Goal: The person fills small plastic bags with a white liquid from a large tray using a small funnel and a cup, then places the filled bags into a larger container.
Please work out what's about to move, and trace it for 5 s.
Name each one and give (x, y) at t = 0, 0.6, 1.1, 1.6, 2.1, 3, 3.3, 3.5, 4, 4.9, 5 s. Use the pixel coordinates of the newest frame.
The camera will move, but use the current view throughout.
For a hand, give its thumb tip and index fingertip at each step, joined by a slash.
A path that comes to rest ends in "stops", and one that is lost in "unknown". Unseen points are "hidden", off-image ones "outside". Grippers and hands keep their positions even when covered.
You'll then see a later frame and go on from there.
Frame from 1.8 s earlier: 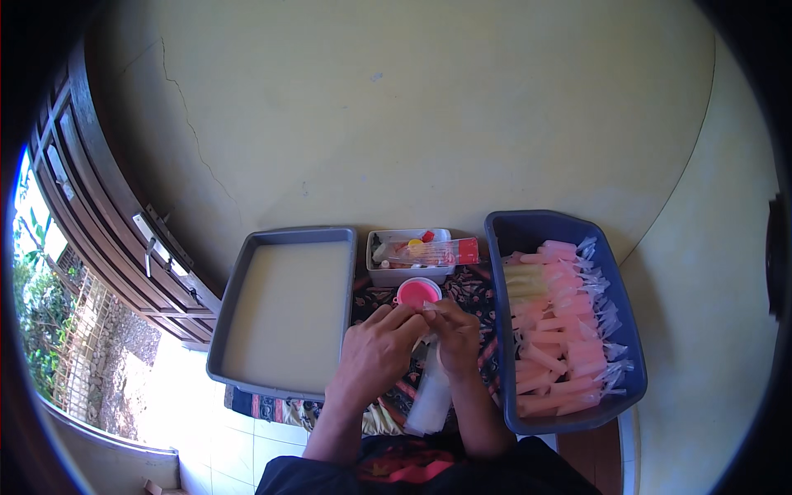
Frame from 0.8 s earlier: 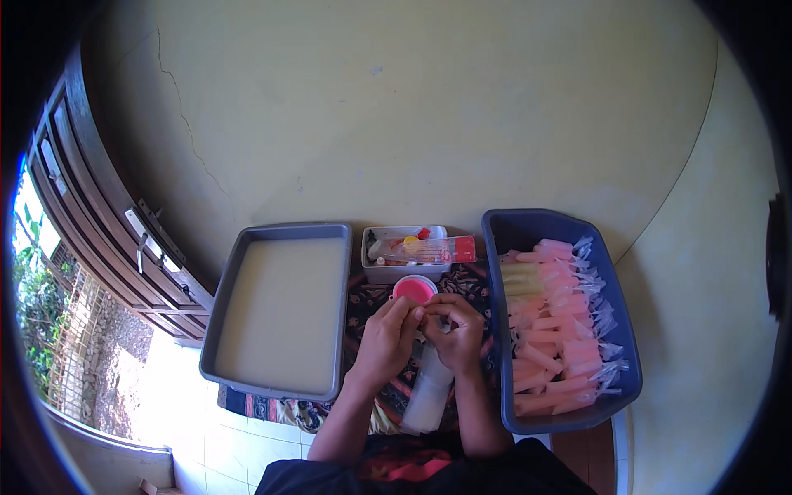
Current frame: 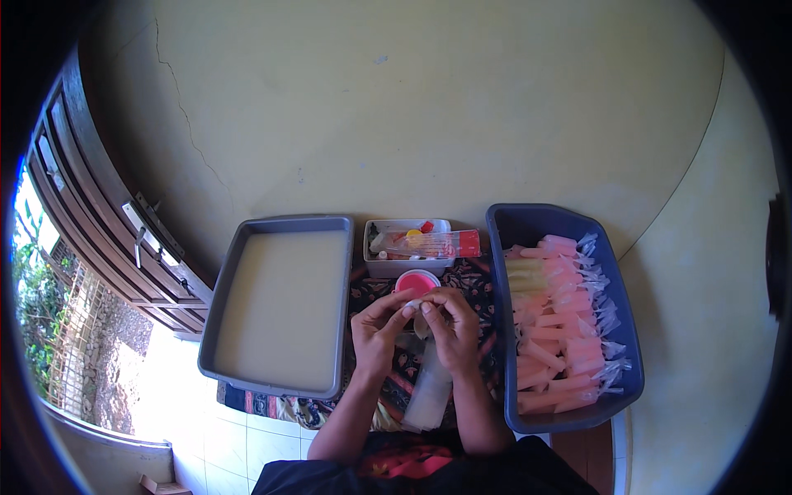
small plastic bag of white liquid: (421, 324) (418, 327) (415, 321) (421, 326) (420, 323) (421, 305) (525, 283) (546, 264) (535, 263) (528, 268) (528, 268)
left hand: (412, 309)/(413, 292) (405, 309)/(409, 294) (395, 310)/(395, 296) (423, 321)/(416, 317) (417, 323)/(411, 319) (403, 273)/(411, 275) (485, 236)/(499, 240) (514, 240)/(519, 233) (510, 268)/(520, 254) (510, 282)/(511, 268) (512, 282)/(512, 266)
right hand: (426, 304)/(424, 299) (419, 306)/(420, 301) (430, 303)/(429, 299) (419, 302)/(422, 297) (424, 289)/(427, 286) (416, 322)/(447, 272) (536, 319)/(548, 287) (564, 286)/(567, 256) (542, 272)/(540, 252) (532, 290)/(533, 264) (532, 289)/(534, 263)

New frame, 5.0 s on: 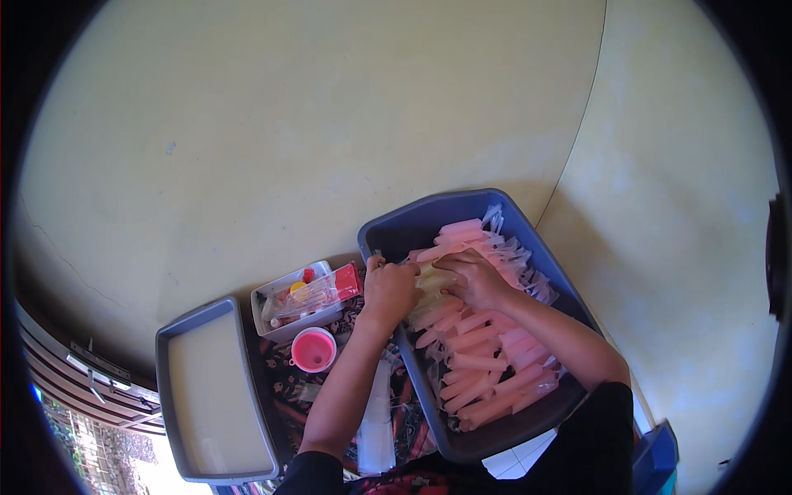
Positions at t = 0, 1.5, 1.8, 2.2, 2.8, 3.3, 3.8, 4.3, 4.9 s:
small plastic bag of white liquid: (431, 273) (411, 285) stops
small clear plastic bag: hidden (332, 395) (334, 389) (310, 372) (305, 369) (309, 375) (303, 367) (298, 372) (304, 400)
left hand: (419, 294)/(414, 276) (323, 400)/(321, 390) (325, 401)/(327, 389) (317, 392)/(294, 375) (293, 376)/(289, 367) (300, 373)/(293, 363) (304, 371)/(292, 359) (279, 355)/(278, 348) (293, 406)/(286, 398)
right hand: (445, 292)/(436, 265) (344, 400)/(337, 385) (348, 398)/(342, 388) (335, 381)/(336, 375) (329, 382)/(331, 377) (310, 379)/(309, 356) (298, 351)/(301, 335) (315, 391)/(310, 370) (298, 378)/(295, 370)

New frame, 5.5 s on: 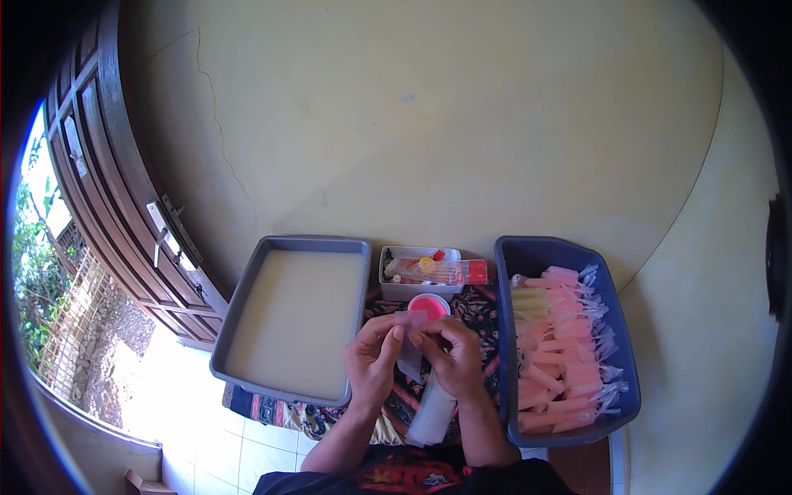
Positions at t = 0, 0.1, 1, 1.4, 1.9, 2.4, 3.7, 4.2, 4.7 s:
small clear plastic bag: (411, 344) (406, 344) (410, 337) (408, 349) (409, 353) (418, 369) (415, 365) (331, 374) (327, 385)
pink funnel: (428, 308) (428, 308) (428, 308) (433, 291) (425, 296) (412, 307) (393, 319) (291, 325) (262, 336)
white plastic cup: (427, 326) (427, 326) (427, 326) (427, 326) (427, 326) (427, 326) (425, 304) (347, 273) (327, 295)
left hand: (399, 329)/(403, 322) (400, 329)/(404, 324) (407, 333)/(404, 328) (407, 333)/(405, 327) (409, 334)/(406, 327) (417, 336)/(387, 306) (401, 343)/(366, 316) (316, 351)/(261, 322) (289, 362)/(242, 336)
right hand: (412, 336)/(418, 332) (409, 338)/(413, 335) (426, 330)/(427, 322) (443, 312)/(442, 299) (438, 319)/(436, 307) (420, 327)/(416, 314) (412, 324)/(449, 277) (341, 301)/(366, 244) (333, 315)/(319, 271)

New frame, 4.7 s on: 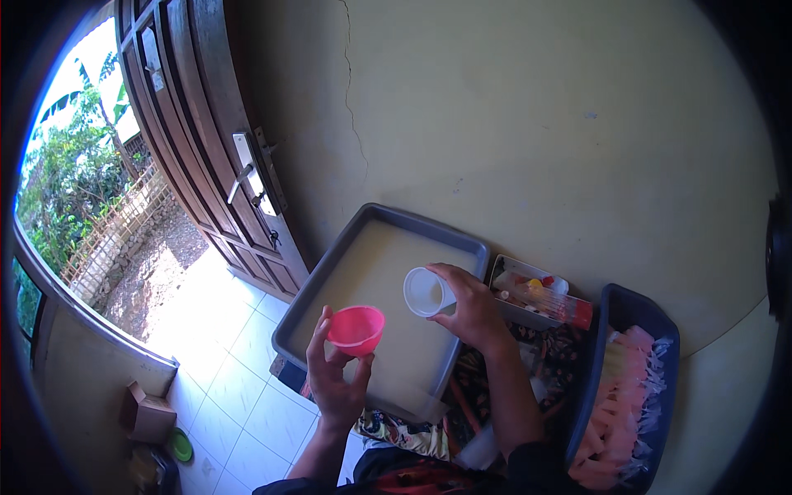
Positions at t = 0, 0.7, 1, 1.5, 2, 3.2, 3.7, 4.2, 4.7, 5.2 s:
small clear plastic bag: (408, 396) (412, 395) (411, 395) (446, 402) (508, 397) (502, 376) (489, 378) (474, 379) (455, 381) (431, 397)
pink funnel: (355, 329) (362, 329) (366, 329) (440, 337) (511, 337) (508, 318) (509, 316) (510, 318) (469, 334) (414, 344)
white plastic cup: (429, 291) (422, 302) (419, 300) (511, 298) (580, 320) (566, 312) (566, 310) (571, 312) (531, 279) (439, 288)
left hand: (370, 357)/(326, 319) (374, 355)/(332, 317) (379, 358)/(337, 319) (445, 371)/(405, 319) (507, 362)/(493, 321) (500, 338)/(493, 304) (501, 336)/(492, 303) (506, 340)/(490, 304) (466, 360)/(431, 319) (422, 370)/(377, 328)
right hand: (431, 315)/(433, 265) (428, 321)/(416, 281) (423, 328)/(423, 276) (486, 329)/(539, 271) (554, 344)/(611, 302) (552, 331)/(572, 291) (554, 330)/(568, 290) (554, 332)/(585, 289) (511, 304)/(561, 253) (441, 312)/(443, 264)

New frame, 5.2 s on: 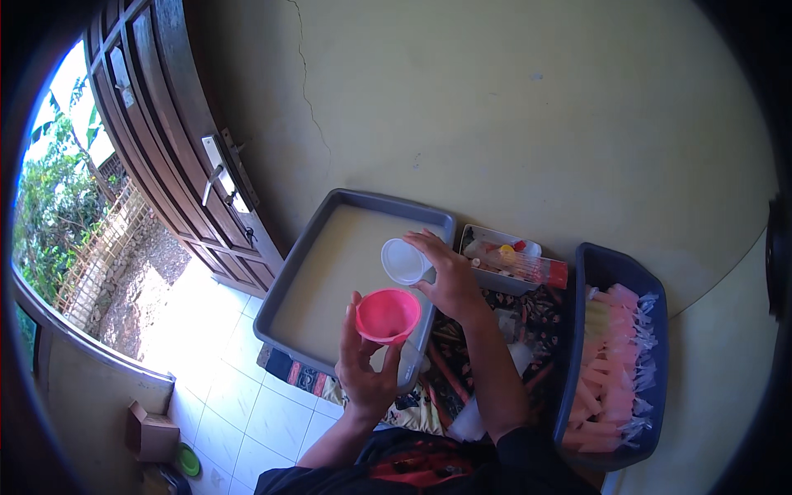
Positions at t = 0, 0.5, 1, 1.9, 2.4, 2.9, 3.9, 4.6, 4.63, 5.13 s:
small clear plastic bag: (410, 366) (408, 365) (411, 366) (485, 357) hidden hidden (476, 351) (481, 346) stops
pink funnel: (387, 316) (384, 318) (391, 319) (491, 300) (490, 297) (491, 298) (475, 298) (482, 296) (483, 295) (508, 288)
white plastic cup: (407, 260) (401, 266) (404, 265) (570, 276) (557, 280) (556, 282) (506, 301) (518, 314) stops
left hand: (399, 341)/(348, 301) (396, 345)/(344, 305) (401, 345)/(348, 304) (484, 326)/(466, 280) (483, 321)/(466, 275) (483, 321)/(465, 276) (471, 323)/(443, 282) (478, 318)/(455, 279) (479, 318)/(456, 278) (478, 323)/(450, 279)
right hand: (414, 284)/(409, 236) (411, 287)/(394, 250) (411, 288)/(404, 243) (537, 292)/(581, 243) (530, 294)/(556, 247) (528, 296)/(552, 247) (478, 312)/(511, 285) (504, 312)/(537, 282) (510, 312)/(542, 280) (494, 305)/(542, 260)

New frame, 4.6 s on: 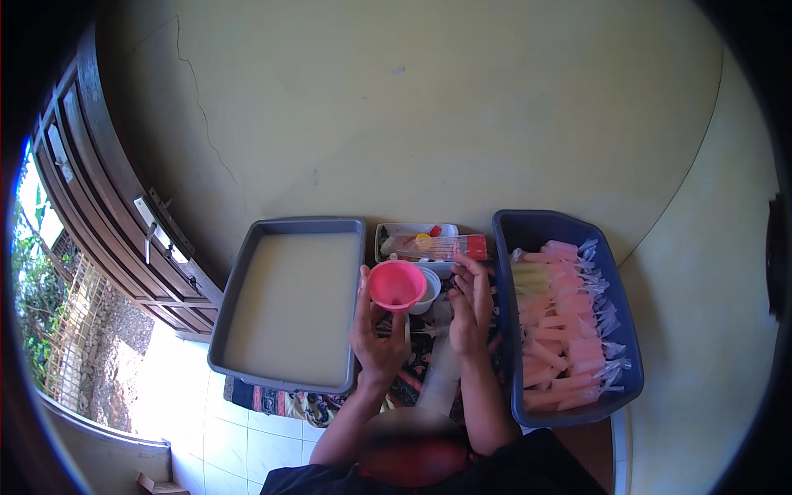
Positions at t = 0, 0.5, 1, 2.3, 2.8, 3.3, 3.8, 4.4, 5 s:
small clear plastic bag: (407, 332) (407, 331) (408, 325) (420, 326) (435, 314) (428, 316) (427, 331) (424, 285) (427, 344)
pink funnel: (397, 285) (412, 270) (420, 284) stops
left hand: (400, 307)/(364, 275) (403, 312)/(357, 276) (402, 308)/(393, 294) (417, 310)/(420, 294) (434, 328)/(432, 323) (428, 330)/(425, 323) (412, 316)/(429, 320) (392, 286)/(409, 303) (418, 312)/(425, 305)
right hand: (430, 294)/(456, 257) (398, 289)/(438, 236) (412, 296)/(437, 262) (415, 292)/(411, 299) (442, 280)/(430, 298) (436, 280)/(421, 295) (428, 325)/(425, 334) (469, 318)/(449, 327) (431, 292)/(425, 290)

